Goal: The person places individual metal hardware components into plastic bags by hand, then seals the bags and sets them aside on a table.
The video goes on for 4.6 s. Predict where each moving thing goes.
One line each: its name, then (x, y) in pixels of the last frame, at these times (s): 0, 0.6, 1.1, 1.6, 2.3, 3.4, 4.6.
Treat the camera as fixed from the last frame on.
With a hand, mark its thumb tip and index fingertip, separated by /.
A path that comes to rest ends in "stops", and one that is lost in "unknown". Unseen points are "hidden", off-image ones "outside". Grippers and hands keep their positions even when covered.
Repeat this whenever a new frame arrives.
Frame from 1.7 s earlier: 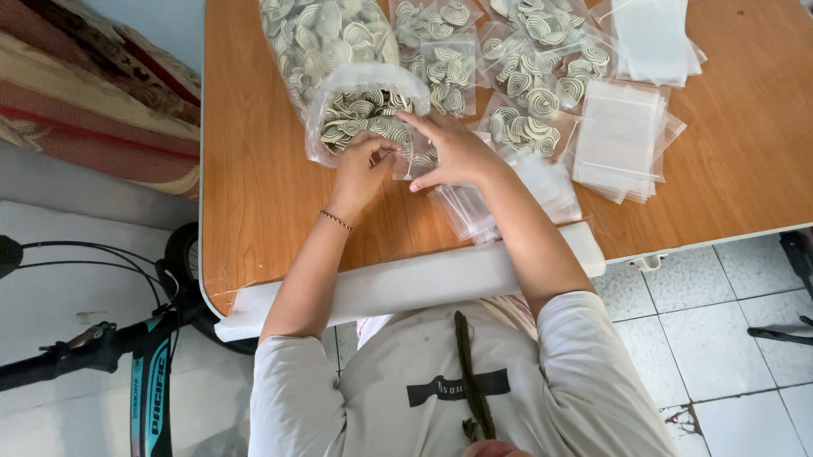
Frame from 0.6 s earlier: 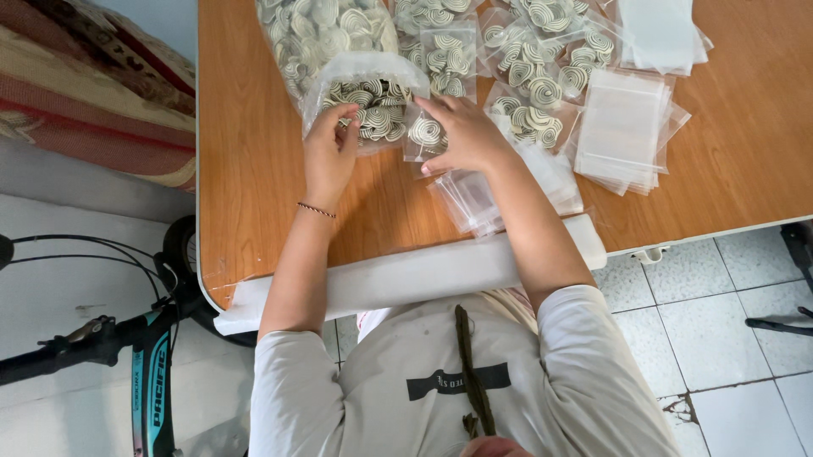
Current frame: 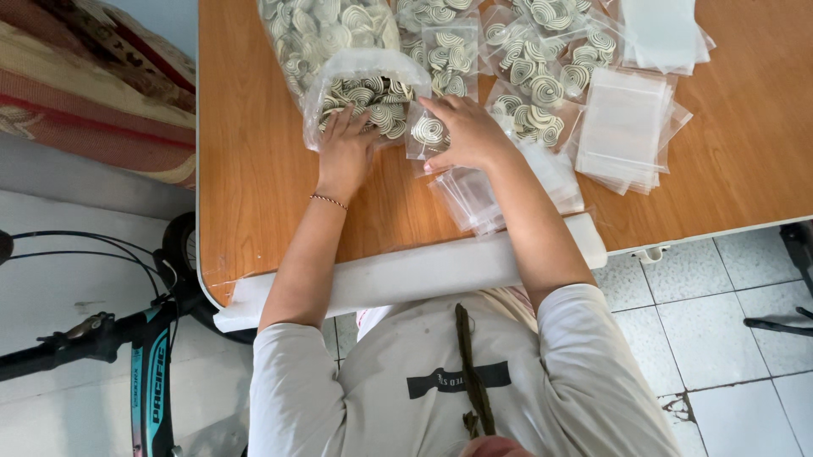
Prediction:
small clear zip bag of spiral pieces: (428, 131) (427, 133) (426, 134) (427, 133) (427, 135) (413, 139) (412, 123)
left hand: (373, 145)/(377, 134) (373, 149)/(378, 125) (370, 144)/(374, 122) (381, 142)/(383, 117) (376, 133)/(372, 117) (396, 138)/(396, 129) (421, 150)/(402, 110)
right hand: (429, 176)/(420, 102) (427, 179)/(417, 104) (427, 180)/(418, 106) (427, 180)/(417, 105) (429, 180)/(417, 107) (413, 184)/(403, 104) (442, 89)/(418, 71)

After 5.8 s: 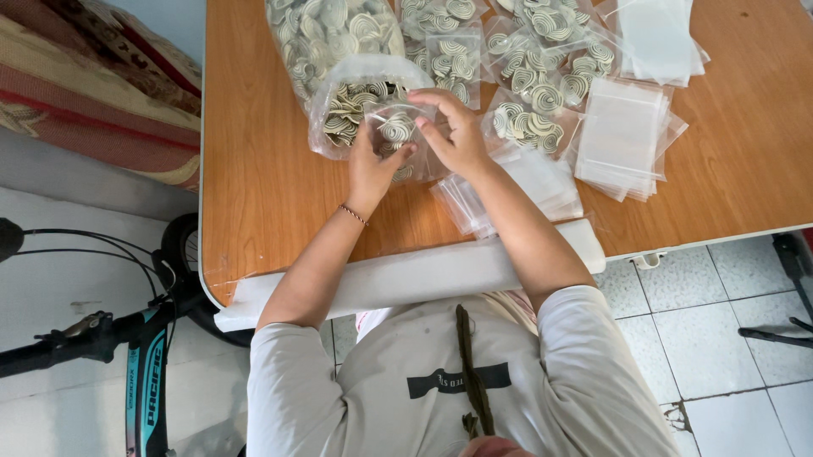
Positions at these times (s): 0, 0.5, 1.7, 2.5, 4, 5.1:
small clear zip bag of spiral pieces: (401, 137) (402, 163) (404, 169) stops
left hand: (418, 145)/(387, 113) (425, 168)/(401, 131) (415, 179)/(405, 138) (412, 189)/(402, 145) (419, 185)/(407, 149) (420, 173)/(411, 138)
right hand: (416, 118)/(410, 98) (427, 135)/(425, 132) (433, 125)/(423, 143) (428, 163)/(426, 161) (421, 160)/(416, 149) (429, 149)/(422, 144)

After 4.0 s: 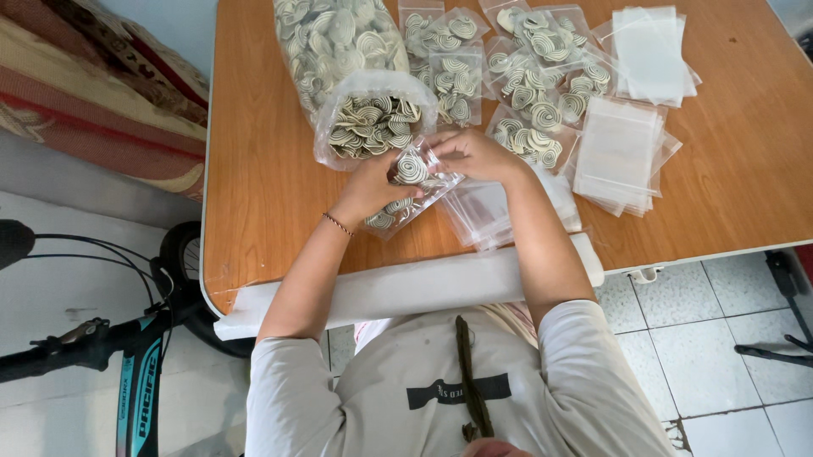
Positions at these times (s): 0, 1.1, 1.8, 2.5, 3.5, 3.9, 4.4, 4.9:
small clear zip bag of spiral pieces: (406, 188) (408, 183) (406, 165) (410, 170) (413, 175) (412, 175) (412, 177) (421, 141)
left hand: (422, 195)/(411, 160) (423, 183)/(415, 149) (405, 151)/(403, 142) (410, 161)/(405, 149) (406, 163)/(406, 157) (408, 164)/(406, 160) (406, 165)/(404, 161) (382, 138)/(384, 118)
right hand: (425, 170)/(420, 160) (432, 160)/(425, 155) (416, 154)/(422, 104) (415, 161)/(415, 153) (412, 158)/(415, 159) (411, 160)/(414, 158) (409, 161)/(413, 158) (449, 117)/(454, 114)

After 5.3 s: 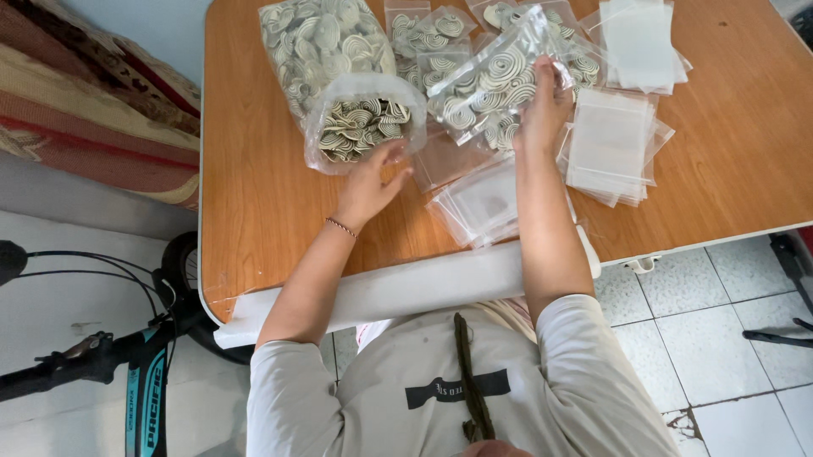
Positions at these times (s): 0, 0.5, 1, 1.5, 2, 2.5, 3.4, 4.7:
small clear zip bag of spiral pieces: (492, 84) (516, 66) (514, 74) (485, 73) stops
empty clear zip bag: (447, 157) (447, 157) (440, 163) (426, 182) (424, 188) (424, 188) (426, 172) (413, 116)
left hand: (411, 171)/(405, 142) (413, 199)/(422, 173) (405, 205)/(403, 195) (405, 227)/(404, 200) (405, 239)/(410, 193) (405, 235)/(410, 197) (408, 195)/(404, 197) (388, 148)/(396, 144)
right hand: (542, 61)/(537, 64) (548, 74)/(566, 66) (520, 81)/(542, 85) (503, 81)/(506, 90) (490, 79)/(494, 87) (489, 83)/(500, 87) (485, 88)/(491, 77) (384, 180)/(394, 158)

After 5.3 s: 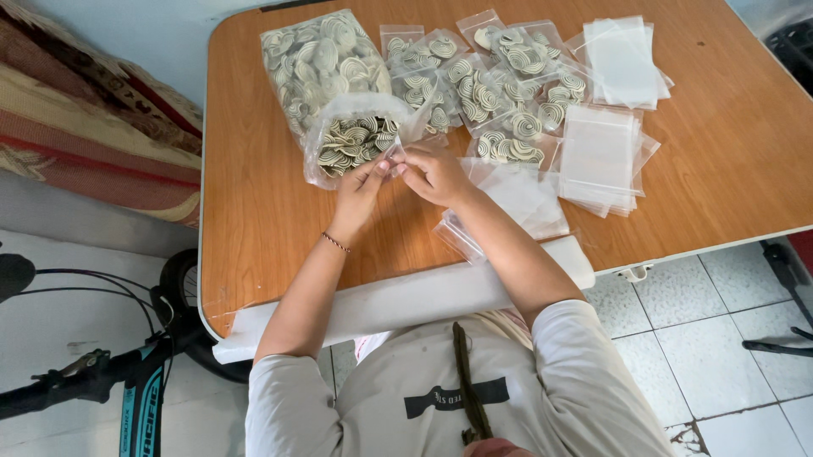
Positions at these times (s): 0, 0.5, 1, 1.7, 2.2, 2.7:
empty clear zip bag: (412, 131) (411, 133) (401, 134) (392, 131) (345, 125) (315, 115)
left hand: (387, 163)/(397, 157) (396, 171)/(406, 163) (398, 188)/(406, 175) (398, 189)/(405, 146) (371, 163)/(366, 131) (359, 155)/(348, 124)
right hand: (400, 165)/(394, 165) (395, 167)/(399, 173) (394, 184)/(404, 188) (388, 194)/(403, 198) (382, 198)/(393, 196) (377, 186)/(362, 166)

